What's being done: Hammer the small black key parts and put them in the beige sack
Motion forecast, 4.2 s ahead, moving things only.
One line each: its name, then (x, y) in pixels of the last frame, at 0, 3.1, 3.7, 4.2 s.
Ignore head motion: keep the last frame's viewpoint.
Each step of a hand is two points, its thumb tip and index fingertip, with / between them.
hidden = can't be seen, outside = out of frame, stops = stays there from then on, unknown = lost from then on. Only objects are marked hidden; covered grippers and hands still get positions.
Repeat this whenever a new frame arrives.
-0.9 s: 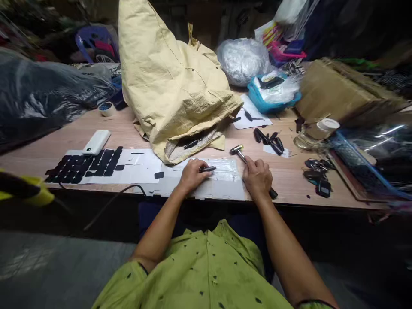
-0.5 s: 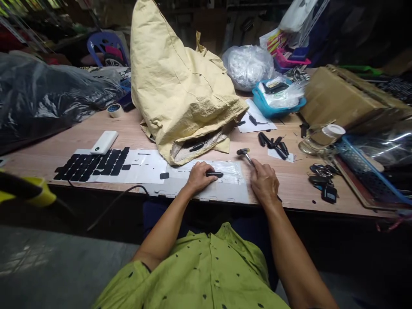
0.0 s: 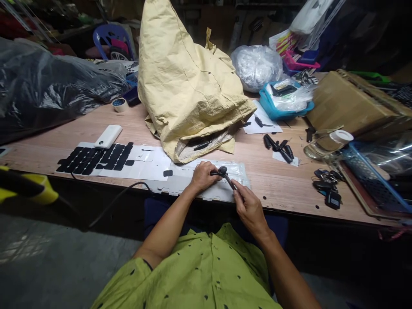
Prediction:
small metal hammer with black handle: (234, 189) (256, 166) stops
small black key part: (202, 147) (202, 147) (200, 146) (218, 174)
left hand: (220, 177)/(218, 175) (276, 255)/(277, 244) (200, 152)/(200, 150) (217, 177)/(216, 173)
right hand: (234, 191)/(227, 180) (255, 167)/(252, 161) stops

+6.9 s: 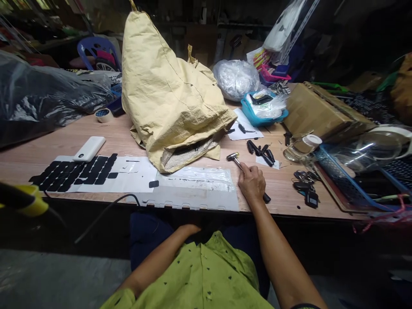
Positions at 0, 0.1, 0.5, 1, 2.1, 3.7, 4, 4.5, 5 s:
small black key part: hidden hidden hidden (185, 152) (210, 180) (208, 176) (230, 220) hidden hidden

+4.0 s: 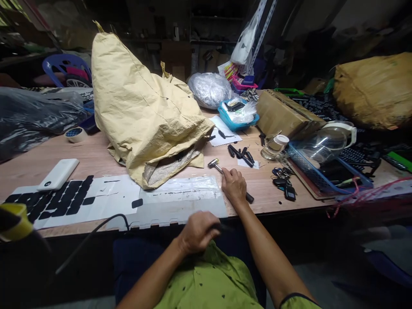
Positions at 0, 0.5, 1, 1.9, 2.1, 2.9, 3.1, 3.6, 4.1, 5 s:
small metal hammer with black handle: (225, 176) (225, 176) (225, 176) (224, 176) (224, 176) (226, 184) (213, 198) (215, 199) (226, 176) (227, 174)
small black key part: hidden hidden hidden hidden (185, 166) (196, 188) (195, 187) (196, 188) (196, 189) hidden
right hand: (224, 175)/(221, 170) (224, 176)/(221, 170) (224, 176)/(221, 170) (223, 176)/(220, 170) (223, 176)/(220, 170) (225, 185)/(219, 175) (213, 199)/(205, 191) (214, 201)/(207, 191) (226, 178)/(221, 171) (226, 175)/(222, 168)

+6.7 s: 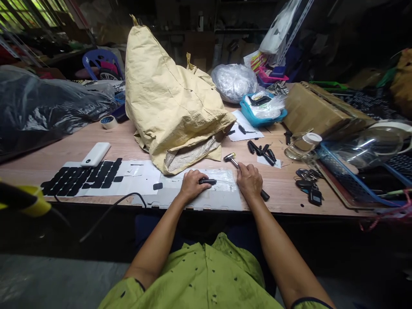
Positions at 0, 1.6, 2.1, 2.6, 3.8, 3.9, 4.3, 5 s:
small metal hammer with black handle: (241, 171) (244, 171) (244, 170) (243, 169) (241, 171) (241, 170) (241, 169) (231, 188)
small black key part: (208, 181) (209, 181) (229, 239) hidden hidden hidden hidden hidden
small black key part: hidden hidden hidden hidden hidden hidden (207, 162) (211, 179)
left hand: (209, 185)/(208, 180) (210, 185)/(207, 183) (222, 236)/(223, 229) (212, 248)/(213, 240) (205, 138)/(204, 137) (205, 140)/(204, 140) (205, 166)/(207, 163) (212, 182)/(211, 178)
right hand: (239, 170)/(237, 164) (242, 169)/(239, 164) (240, 169)/(239, 163) (241, 169)/(239, 162) (239, 170)/(237, 163) (239, 170)/(237, 162) (239, 169)/(237, 162) (231, 186)/(225, 178)

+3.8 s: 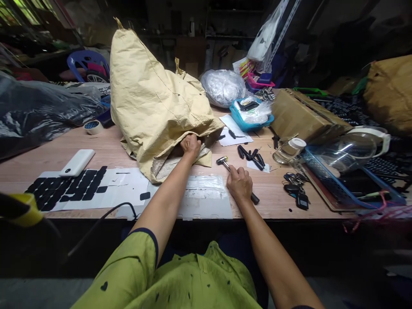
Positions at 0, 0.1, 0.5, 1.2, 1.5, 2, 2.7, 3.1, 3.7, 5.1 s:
small metal hammer with black handle: (232, 174) (232, 174) (233, 172) (222, 193) (219, 197) (219, 197) (236, 175) stops
small black key part: hidden hidden (199, 167) (203, 184) (202, 184) (201, 182) (203, 184) (215, 248) hidden hidden
left hand: (197, 142)/(195, 141) (196, 144)/(195, 144) (196, 171)/(198, 168) (204, 186)/(203, 183) (203, 186)/(205, 183) (203, 185)/(205, 183) (201, 187)/(202, 184) (212, 252)/(216, 246) (201, 249)/(203, 244) (174, 159)/(177, 157)
right hand: (231, 174)/(228, 166) (231, 173)/(229, 166) (231, 172)/(229, 165) (223, 191)/(216, 182) (219, 197)/(212, 187) (218, 198)/(211, 189) (235, 175)/(232, 169) stops

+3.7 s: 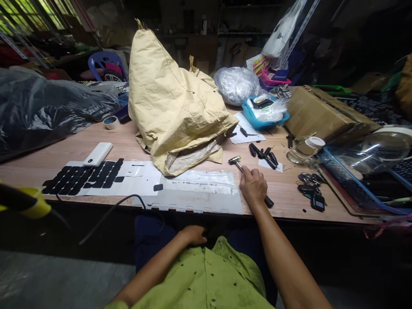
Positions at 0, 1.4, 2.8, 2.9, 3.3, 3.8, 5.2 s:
small metal hammer with black handle: (245, 174) (245, 174) (244, 177) (240, 185) (228, 199) (232, 199) (248, 176)
left hand: (207, 244)/(209, 240) (183, 155)/(187, 153) (211, 188)/(212, 185) stops
right hand: (244, 174)/(241, 168) (244, 175)/(241, 168) (243, 180)/(238, 172) (240, 186)/(234, 177) (227, 201)/(220, 190) (233, 200)/(225, 190) (247, 176)/(244, 170)

